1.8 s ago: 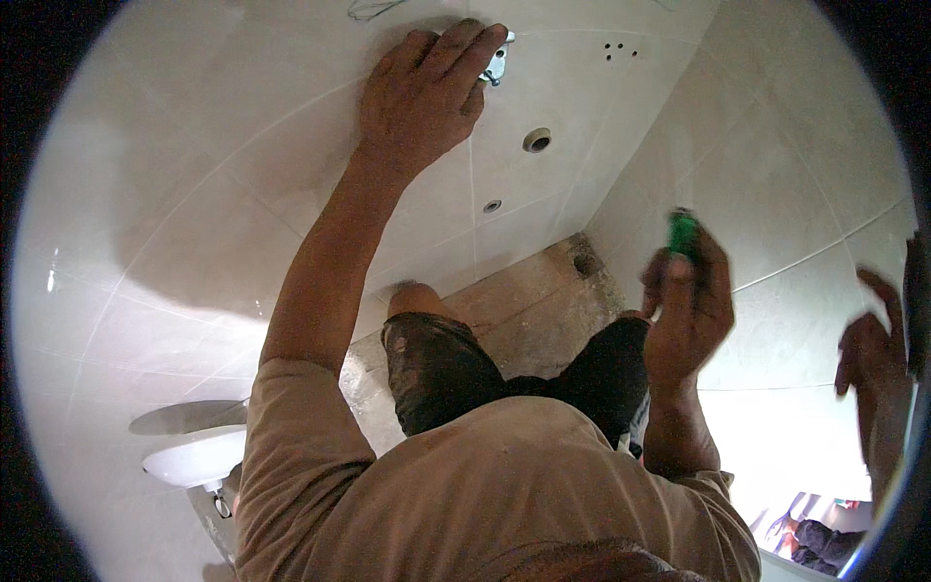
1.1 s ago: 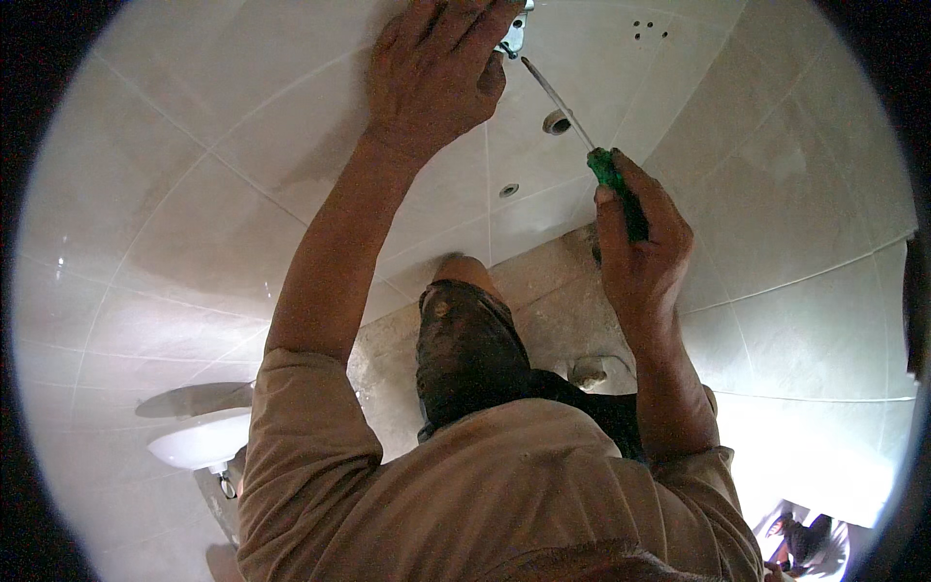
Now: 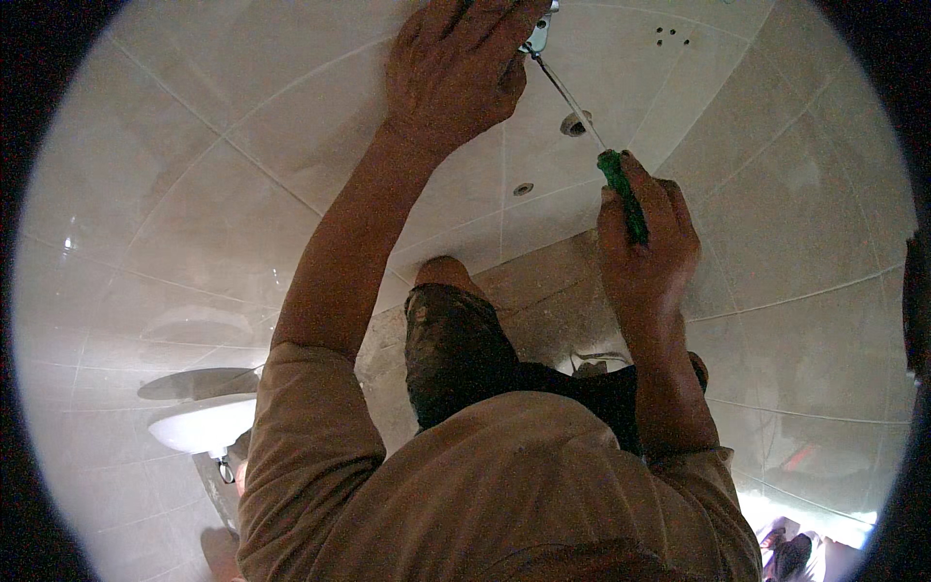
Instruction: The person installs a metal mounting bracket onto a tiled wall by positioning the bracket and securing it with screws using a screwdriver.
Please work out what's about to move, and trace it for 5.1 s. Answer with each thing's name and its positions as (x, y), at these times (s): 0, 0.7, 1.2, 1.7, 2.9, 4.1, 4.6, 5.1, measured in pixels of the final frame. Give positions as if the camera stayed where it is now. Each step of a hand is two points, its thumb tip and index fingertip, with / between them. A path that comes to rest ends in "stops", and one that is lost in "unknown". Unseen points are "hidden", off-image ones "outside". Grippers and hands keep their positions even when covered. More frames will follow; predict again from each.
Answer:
green-handled screwdriver: (602, 147) (596, 146) (599, 143) (608, 139) (582, 118) (593, 123) (591, 123) (600, 126)
metal mounting bracket: (538, 31) (540, 37) (543, 32) (545, 32) (518, 12) (525, 15) stops
metal screw: (529, 52) (535, 52) (537, 48) (536, 44) (509, 31) (518, 36) (521, 34) (528, 36)
left hand: (502, 47)/outside (508, 50)/(547, 0) (515, 44)/outside (513, 40)/outside (487, 26)/outside (494, 25)/outside (496, 24)/outside (497, 20)/outside
right hand: (617, 190)/(624, 157) (603, 193)/(609, 177) (609, 187)/(612, 168) (623, 187)/(623, 165) (612, 158)/(612, 140) (614, 170)/(617, 140) (614, 167)/(621, 139) (624, 163)/(623, 147)

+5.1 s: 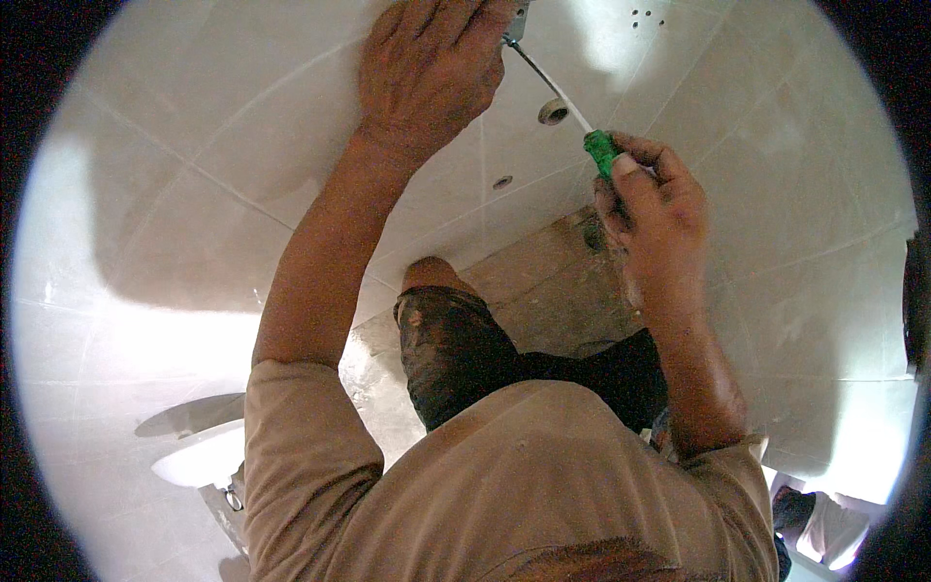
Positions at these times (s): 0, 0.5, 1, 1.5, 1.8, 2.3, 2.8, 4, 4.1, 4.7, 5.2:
green-handled screwdriver: (588, 129) (580, 130) (610, 139) (611, 131) (612, 135) (674, 69) (581, 11) (560, 206) (562, 186) (686, 78) (637, 198)
metal mounting bracket: (516, 22) (513, 24) (541, 40) (533, 36) (552, 43) (510, 27) (500, 26) (500, 46) (501, 46) (504, 33) (494, 33)
left hand: (482, 27)/outside (480, 27)/outside (533, 43)/(573, 5) (515, 40)/(559, 1) (541, 35)/outside (482, 44)/outside (470, 42)/outside (482, 49)/outside (483, 48)/(529, 2) (483, 46)/outside (472, 46)/outside
right hand: (614, 166)/(611, 149) (616, 183)/(604, 147) (629, 187)/(630, 151) (623, 163)/(625, 144) (627, 166)/(627, 149) (635, 77)/(639, 58) (567, 12)/(583, 3) (561, 232)/(563, 199) (571, 216)/(567, 182) (657, 78)/(654, 68) outside

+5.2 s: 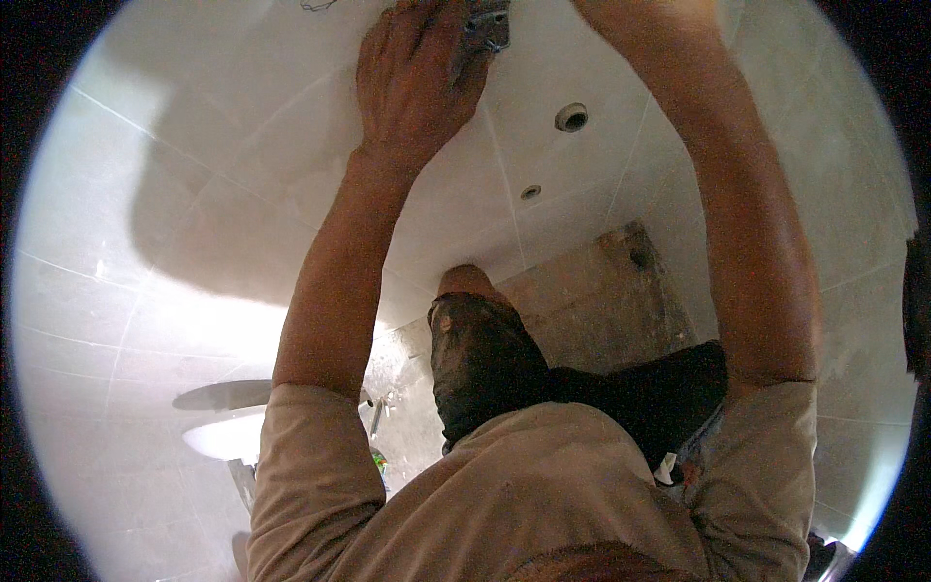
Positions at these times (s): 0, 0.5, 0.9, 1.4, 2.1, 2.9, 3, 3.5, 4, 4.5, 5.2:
green-handled screwdriver: (675, 219) (651, 279) (647, 316) (688, 75) (585, 111) (569, 137) (573, 132) (582, 124) (574, 120) stops
metal mounting bracket: (486, 29) (477, 22) (493, 29) (500, 17) (482, 19) (476, 26) (477, 24) (479, 24) (477, 19) (479, 11) (475, 10)
metal screw: (493, 48) (493, 48) (493, 48) (493, 48) (493, 48) (481, 39) (478, 36) (481, 41) (475, 38) stops
right hand: outside (644, 274)/(665, 260) (633, 319)/(646, 309) (650, 69)/(666, 52) (582, 131)/(584, 96) (583, 157)/(575, 117) (589, 153)/(571, 122) (607, 156)/(587, 118) (615, 152)/(591, 119) (595, 147)/(574, 132) (606, 149)/(596, 119)

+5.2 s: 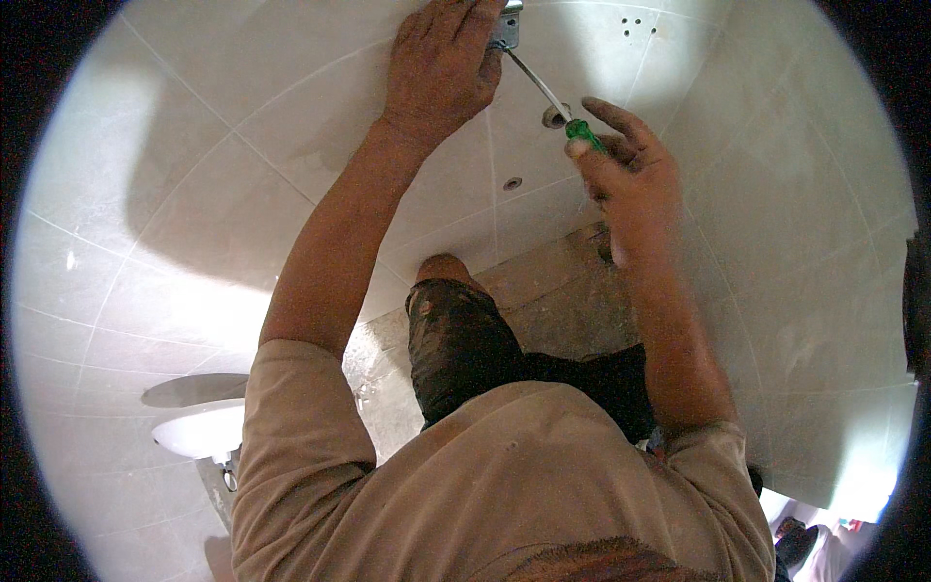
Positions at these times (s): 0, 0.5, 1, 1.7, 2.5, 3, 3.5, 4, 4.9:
green-handled screwdriver: (569, 121) (565, 120) (558, 127) (551, 124) (540, 124) (541, 124) (546, 125) (540, 128) (581, 121)
metal mounting bracket: (505, 28) (504, 32) (501, 35) (496, 35) (487, 38) (484, 43) (479, 49) (476, 57) (508, 68)
left hand: (485, 46)/outside (488, 45)/outside (488, 34)/(488, 13) (486, 33)/(485, 24) (483, 35)/(483, 35) (479, 47)/(471, 33) (472, 56)/(460, 44) (478, 64)/(471, 56) (515, 79)/(507, 61)
right hand: (595, 149)/(589, 125) (591, 147)/(575, 130) (571, 149)/(565, 125) (560, 144)/(542, 132) (550, 146)/(547, 121) (556, 133)/(550, 112) (557, 146)/(541, 123) (544, 154)/(541, 123) (594, 143)/(591, 115)

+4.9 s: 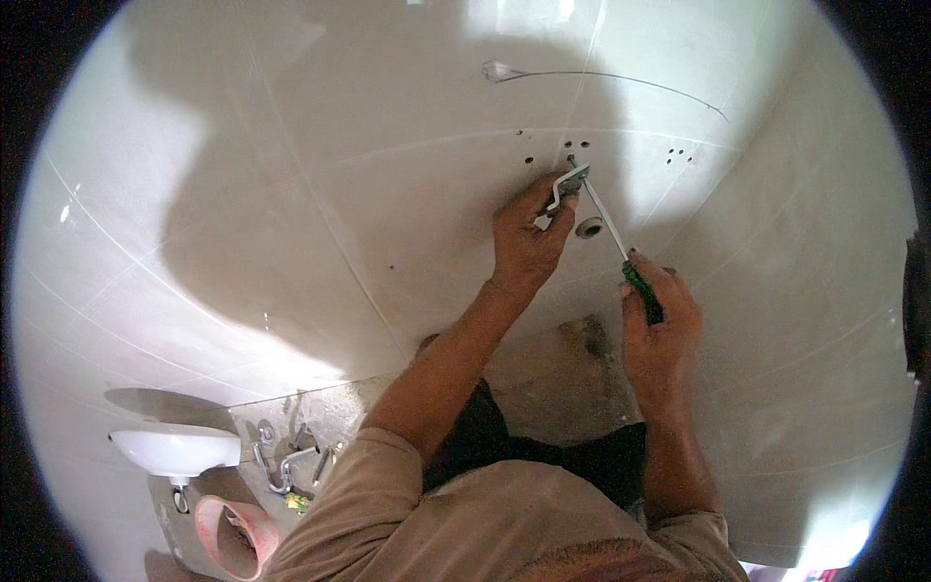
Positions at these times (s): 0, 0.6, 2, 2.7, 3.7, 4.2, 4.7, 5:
green-handled screwdriver: (626, 258) (604, 270) (606, 290) (630, 195) (595, 157) (608, 159) stops
metal mounting bracket: (567, 185) (556, 186) (561, 291) (512, 293) (447, 386) stops
left hand: (572, 198)/(567, 177) (557, 197)/(559, 179) (570, 299)/(571, 283) (513, 303)/(527, 280) (448, 385)/(453, 372) (445, 390)/(451, 375) (449, 391)/(453, 375) (469, 397)/(460, 383)
right hand: (633, 282)/(635, 253) (615, 297)/(612, 269) (580, 304)/(588, 303) (597, 183)/(594, 175) (579, 162)/(588, 159) (582, 164)/(581, 166) (580, 153)/(590, 156) (584, 166)/(594, 168)

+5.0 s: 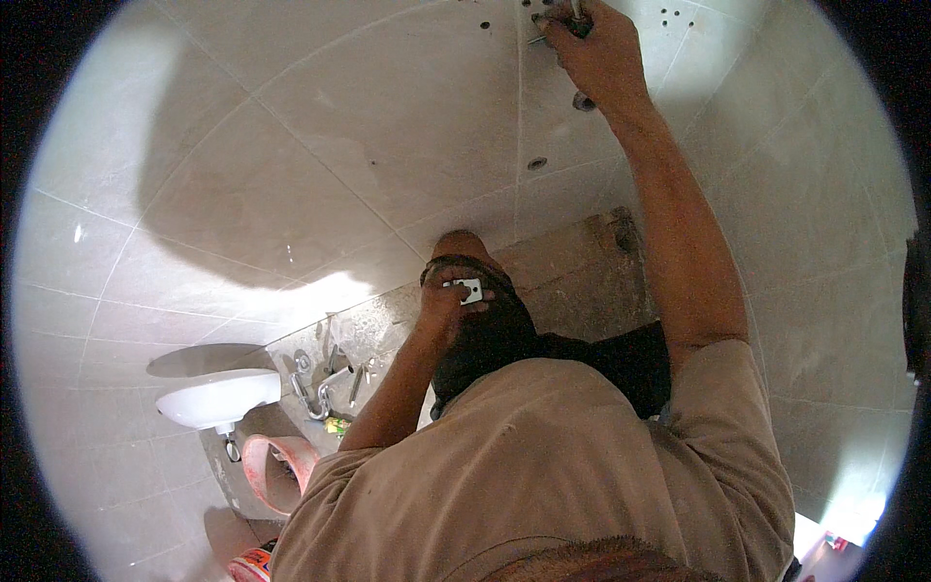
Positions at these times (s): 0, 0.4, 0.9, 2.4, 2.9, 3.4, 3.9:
green-handled screwdriver: (577, 15) (630, 107) (634, 176) (617, 43) (610, 38) (611, 38) (627, 68)
metal mounting bracket: (464, 291) (490, 207) (545, 156) (552, 28) (547, 23) (550, 19) (546, 2)
metal screw: (537, 41) (568, 111) (567, 160) (552, 15) (555, 15) stops
left hand: (486, 293)/(477, 280) (491, 222)/(487, 195) (542, 160)/(537, 144) (529, 35)/(534, 20) (529, 28)/(529, 15) (525, 24)/(527, 11) (535, 8)/(512, 2)
right hand: (558, 29)/(570, 30) (574, 101)/(578, 110) (582, 175)/(584, 170) (563, 34)/(573, 37) (563, 26)/(570, 30) (567, 22)/(574, 28) (591, 47)/(602, 41)

